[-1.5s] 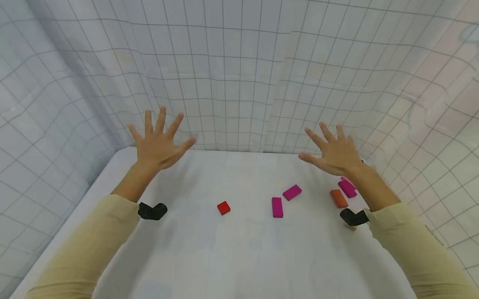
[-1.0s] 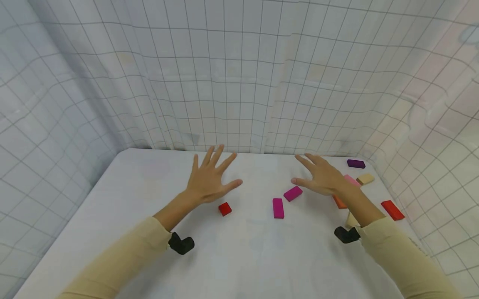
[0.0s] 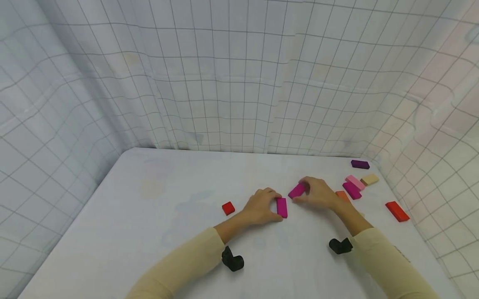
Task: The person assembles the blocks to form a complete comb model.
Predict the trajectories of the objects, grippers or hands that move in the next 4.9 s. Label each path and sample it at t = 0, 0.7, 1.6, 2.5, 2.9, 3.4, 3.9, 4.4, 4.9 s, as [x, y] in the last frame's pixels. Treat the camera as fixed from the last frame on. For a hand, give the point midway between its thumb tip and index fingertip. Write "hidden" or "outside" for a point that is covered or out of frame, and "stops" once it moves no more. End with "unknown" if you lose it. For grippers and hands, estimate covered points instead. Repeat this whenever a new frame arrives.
magenta rectangular block: [282, 208] [267, 194] [228, 186] [231, 185] [233, 183] stops
magenta rectangular block: [297, 191] [292, 181] [247, 167] [238, 171] stops
left hand: [274, 207] [260, 195] [221, 185] [222, 185] [224, 183] [224, 183] [224, 183] [225, 179] [228, 175]
right hand: [288, 192] [284, 181] [239, 166] [234, 166] [232, 166] [231, 166] [231, 166] [233, 164] [252, 161]

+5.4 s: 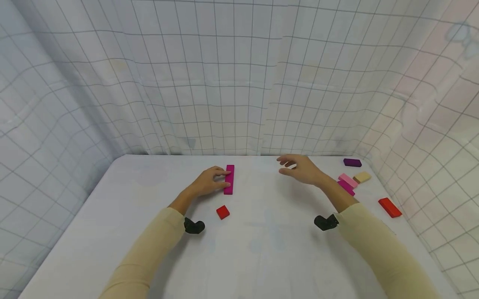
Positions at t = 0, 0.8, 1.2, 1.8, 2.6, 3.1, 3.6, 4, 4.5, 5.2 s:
orange rectangular block: [337, 199] [337, 199] [337, 199] [334, 197] [313, 191] [290, 191] [264, 192] [248, 195] [236, 196] [232, 199]
right hand: [270, 166] [304, 184] [321, 195] [325, 199] [303, 191] [280, 190] [255, 192] [238, 195] [227, 196] [226, 199]

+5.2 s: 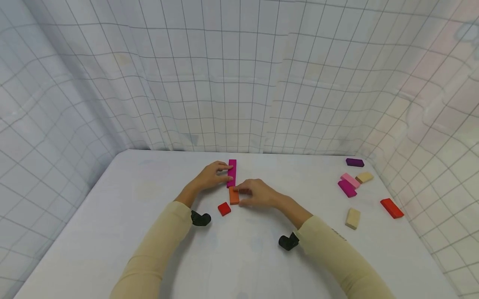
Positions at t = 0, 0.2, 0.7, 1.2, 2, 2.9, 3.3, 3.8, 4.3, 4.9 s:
small red square block: [224, 208] [224, 208] [224, 208] [224, 208] [224, 211] [235, 217] [231, 211] stops
right hand: [228, 196] [226, 197] [225, 197] [225, 197] [219, 212] [228, 217] [225, 211] [224, 211] [224, 210] [232, 209]

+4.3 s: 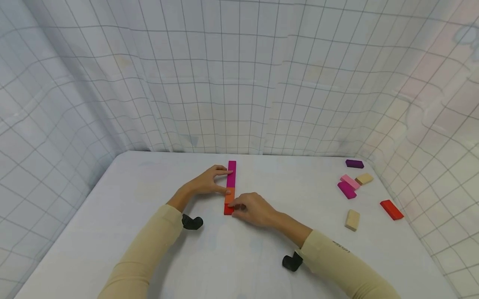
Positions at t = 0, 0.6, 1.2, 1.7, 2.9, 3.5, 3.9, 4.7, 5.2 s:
natural wood block: [352, 220] [352, 220] [352, 220] hidden [353, 217] [337, 214] [322, 211] [285, 209] [258, 216]
right hand: [223, 211] [231, 210] [265, 201] [293, 202] [338, 218] [325, 213] [310, 211] [273, 210] [246, 217]

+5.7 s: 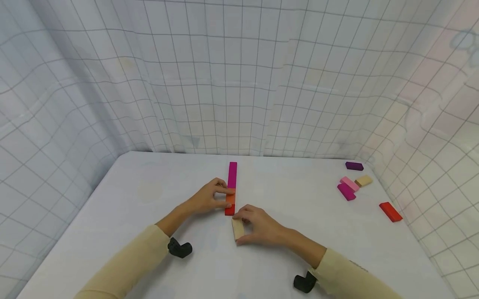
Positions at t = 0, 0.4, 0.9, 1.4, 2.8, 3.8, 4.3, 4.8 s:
natural wood block: [238, 229] [236, 229] [230, 226] stops
long red rectangular block: [391, 212] [391, 212] [391, 212] [391, 212] [391, 212] [391, 212] [391, 212] [378, 210]
left hand: [225, 199] [225, 199] [225, 199] [225, 199] [224, 187] [223, 187] unknown
right hand: [226, 231] [229, 231] [224, 228] [223, 227] [283, 205] [348, 198] [367, 203] [365, 209]

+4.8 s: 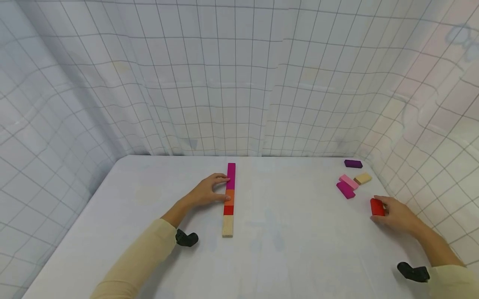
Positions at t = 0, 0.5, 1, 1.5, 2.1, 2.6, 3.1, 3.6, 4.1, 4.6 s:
long red rectangular block: [377, 208] [373, 205] [360, 202] [327, 206] [288, 215] [256, 231] [234, 247] [234, 249] [228, 247] [226, 246]
right hand: [364, 207] [362, 206] [348, 203] [316, 207] [275, 217] [244, 232] [221, 249] [227, 255] [224, 253] [221, 253]

